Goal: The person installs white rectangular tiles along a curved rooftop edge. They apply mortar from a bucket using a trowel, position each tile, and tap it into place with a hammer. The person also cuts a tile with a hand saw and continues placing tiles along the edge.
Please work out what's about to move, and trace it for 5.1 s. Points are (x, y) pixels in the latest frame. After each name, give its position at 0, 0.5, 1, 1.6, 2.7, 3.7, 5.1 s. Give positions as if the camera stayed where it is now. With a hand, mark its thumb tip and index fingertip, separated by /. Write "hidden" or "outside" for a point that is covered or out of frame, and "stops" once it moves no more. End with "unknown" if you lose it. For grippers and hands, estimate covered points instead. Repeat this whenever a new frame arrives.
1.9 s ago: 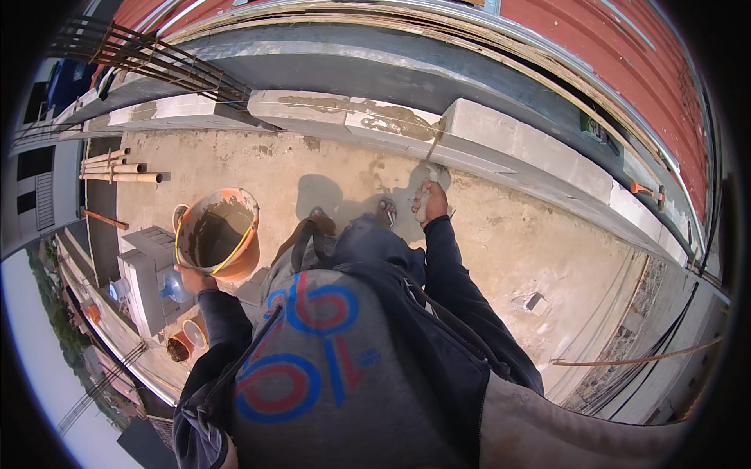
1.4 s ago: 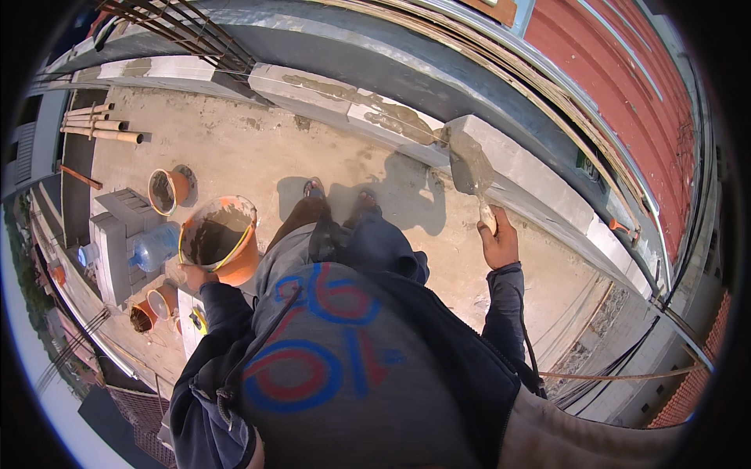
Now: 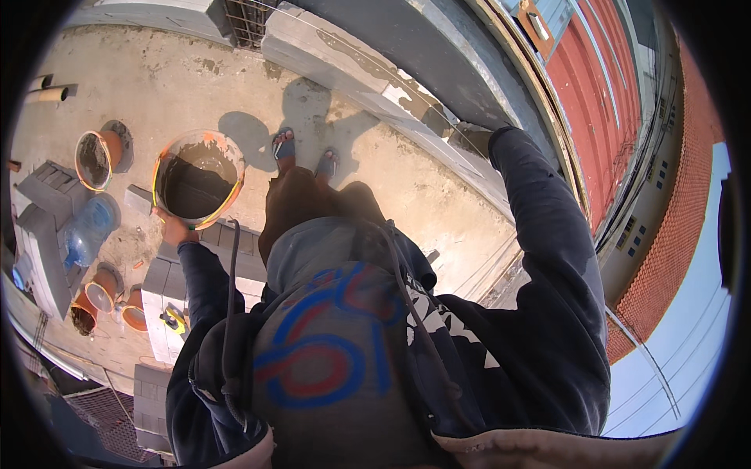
orange mortar bucket with yellow handle: (198, 179) (210, 168) (207, 171) (242, 144) (369, 256) (273, 147) (366, 201)
mortar trowel: (468, 138) (523, 155) (499, 150) (480, 135) (362, 217) (438, 145) hidden
left hand: (152, 209)/(176, 212) (164, 197)/(187, 202) (158, 190)/(176, 194) (191, 150)/(204, 156) (357, 251)/(337, 244) (237, 134)/(239, 138) (302, 175)/(294, 161)
right hand: (484, 132)/(491, 126) (543, 172)/(550, 163) (531, 179)/(528, 169) (496, 145)/(505, 150) (367, 259)/(370, 249) (442, 163)/(432, 161) (367, 196)/(361, 196)

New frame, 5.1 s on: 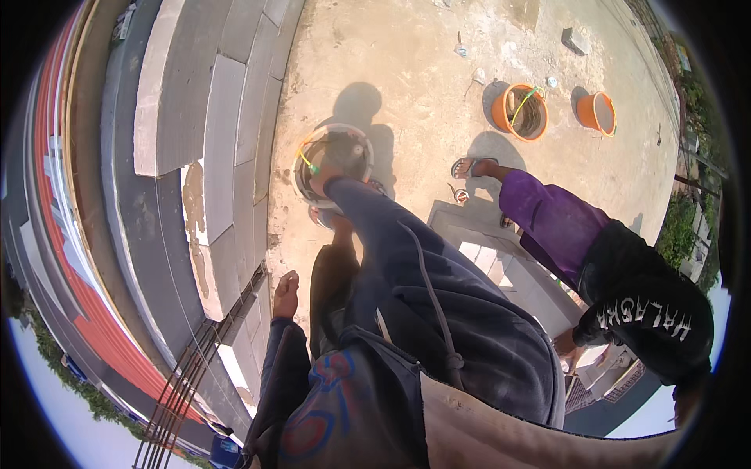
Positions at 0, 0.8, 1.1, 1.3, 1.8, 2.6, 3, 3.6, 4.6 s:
orange mortar bucket with yellow handle: (333, 164) (354, 144) stops
white rectangular block: hidden (522, 312) (522, 312) (511, 305) (464, 293) (304, 287) (258, 267) (246, 244) (225, 249)
left hand: (297, 276)/(296, 271) (288, 289)/(286, 278) (279, 295)/(277, 286) (291, 300)/(287, 291) (403, 307)/(397, 288) (279, 336)/(248, 318) (243, 329)/(213, 316) (234, 302)/(201, 289) (220, 292)/(188, 288)
right hand: (318, 179)/(328, 173) (400, 288)/(409, 277) (491, 373)/(517, 370) (532, 364)/(558, 343) (501, 357)/(510, 334) (328, 357)/(274, 340) (251, 219)/(216, 199) (224, 173)/(204, 164) (201, 227)/(159, 217)

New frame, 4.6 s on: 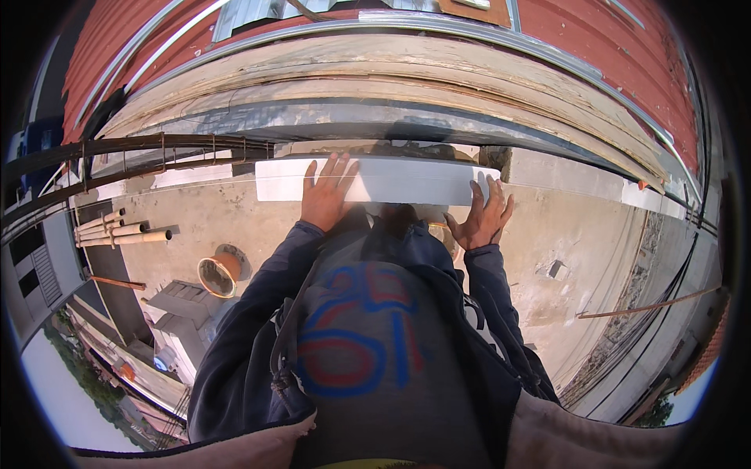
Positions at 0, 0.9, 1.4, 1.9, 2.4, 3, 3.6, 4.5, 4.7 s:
white rectangular block: (378, 182) (372, 170) (376, 161) (380, 158) (375, 147) (373, 152) stops
hammer with orange and black handle: (648, 186) (648, 186) (648, 186) (648, 186) (648, 186) (648, 186) (648, 186) (641, 206) (639, 211)
left hand: (352, 201)/(357, 163) (303, 193)/(301, 147) (307, 187)/(262, 145) (305, 181)/(262, 139) (295, 172)/(284, 158) (302, 178)/(288, 156) (300, 181)/(289, 166) (321, 210)/(303, 203) (357, 187)/(351, 155)
right hand: (452, 214)/(474, 178) (454, 190)/(449, 147) (450, 165)/(446, 139) (457, 172)/(452, 143) (466, 175)/(464, 132) (473, 181)/(469, 135) (468, 183)/(470, 144) (637, 190)/(636, 189) (616, 205)/(621, 206)

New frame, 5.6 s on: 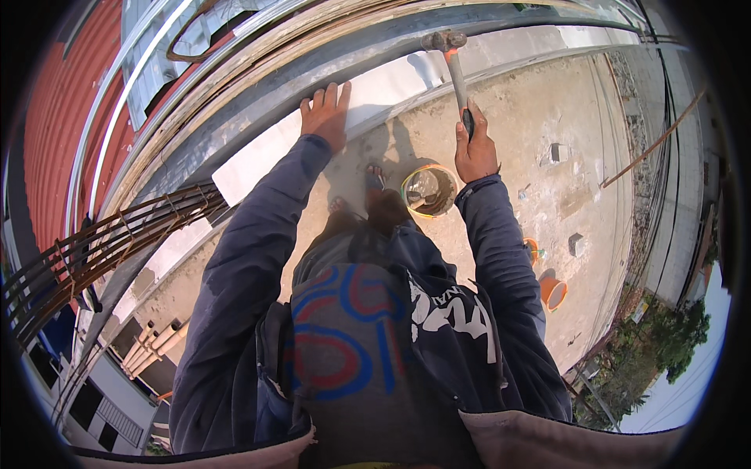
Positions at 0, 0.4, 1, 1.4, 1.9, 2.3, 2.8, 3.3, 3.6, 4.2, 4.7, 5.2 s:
hammer with orange and black handle: (458, 80) (448, 76) (394, 108) (221, 185) (208, 197) (193, 199) (220, 199) (238, 176) (310, 142) (330, 119) (243, 171) (253, 168)
left hand: (338, 129)/(345, 83) (336, 123)/(345, 84) (247, 179)/(239, 157) (234, 181)/(227, 174) (258, 216)/(244, 201) (270, 185)/(259, 171) (269, 183)/(260, 170) (267, 185)/(255, 173) (270, 185)/(260, 173) (269, 184)/(264, 174) (267, 182)/(264, 175) (269, 197)/(242, 170)
right hand: (459, 126)/(467, 101) (458, 126)/(461, 102) (432, 154)/(436, 128) (334, 200)/(336, 169) (325, 217)/(325, 188) (322, 217)/(317, 186) (320, 210)/(314, 183) (338, 197)/(342, 169) (378, 174)/(385, 147) (391, 155)/(401, 128) (329, 192)/(326, 166) (334, 191)/(333, 164)

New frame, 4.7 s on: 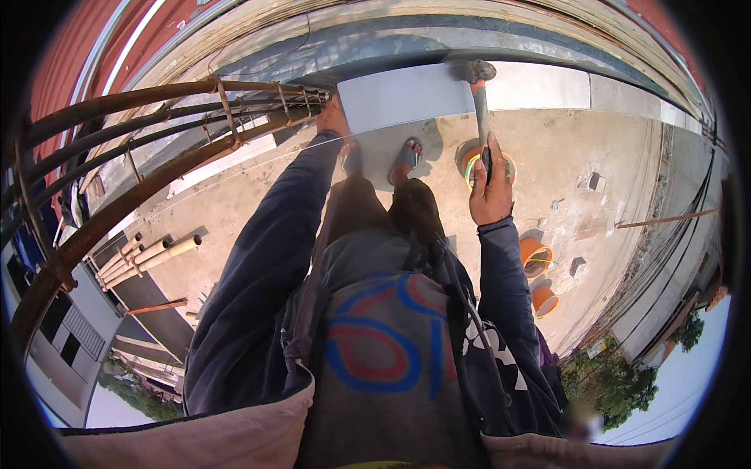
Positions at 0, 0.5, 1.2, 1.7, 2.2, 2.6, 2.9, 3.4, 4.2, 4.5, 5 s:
hammer with orange and black handle: (481, 115) (480, 114) (481, 102) (556, 114) (562, 115) (591, 113) (603, 114) (470, 108) (492, 111) (505, 184) (503, 206)
left hand: (352, 110)/(346, 101) (380, 133)/(353, 88) (374, 118)/(354, 86) (375, 115)/(350, 83) (365, 118)/(341, 88) (369, 121)/(337, 89) (370, 118)/(346, 87) (370, 113)/(345, 84) (378, 118)/(349, 82) (367, 120)/(348, 107) (357, 150)/(342, 144)
right hand: (480, 161)/(492, 135) (480, 160)/(491, 134) (500, 151)/(505, 125) (534, 157)/(548, 134) (554, 161)/(573, 141) (581, 149)/(596, 133) (591, 150)/(606, 133) (502, 149)/(497, 121) (525, 156)/(524, 128) (518, 215)/(523, 202) (510, 231)/(512, 222)

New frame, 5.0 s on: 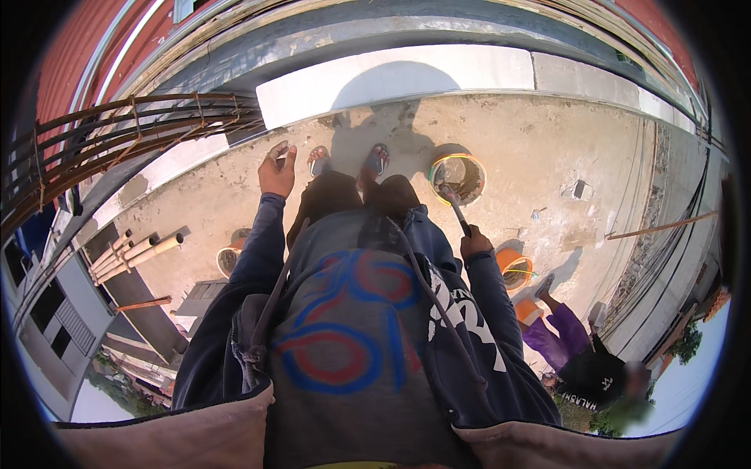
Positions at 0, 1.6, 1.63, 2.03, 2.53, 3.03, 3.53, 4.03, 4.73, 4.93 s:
hammer with orange and black handle: (458, 211) (245, 174) (246, 171) (238, 176) (281, 159) (314, 186) (417, 191) (455, 166) (452, 102) (451, 101)
left hand: (293, 149)/(284, 144) (303, 82)/(331, 63) (302, 85)/(330, 65) (307, 81)/(335, 63) (316, 84)/(343, 66) (314, 85)/(340, 63) (292, 140)/(277, 122) (318, 123)/(302, 100) (309, 122)/(301, 104) (307, 124)/(301, 108)
right hand: (464, 237)/(468, 228) (274, 205)/(279, 185) (274, 206)/(279, 185) (263, 207)/(268, 186) (290, 197)/(300, 175) (301, 225)/(315, 218) (404, 231)/(413, 236) (435, 213)/(436, 217) (452, 156)/(460, 127) (453, 153)/(463, 126)

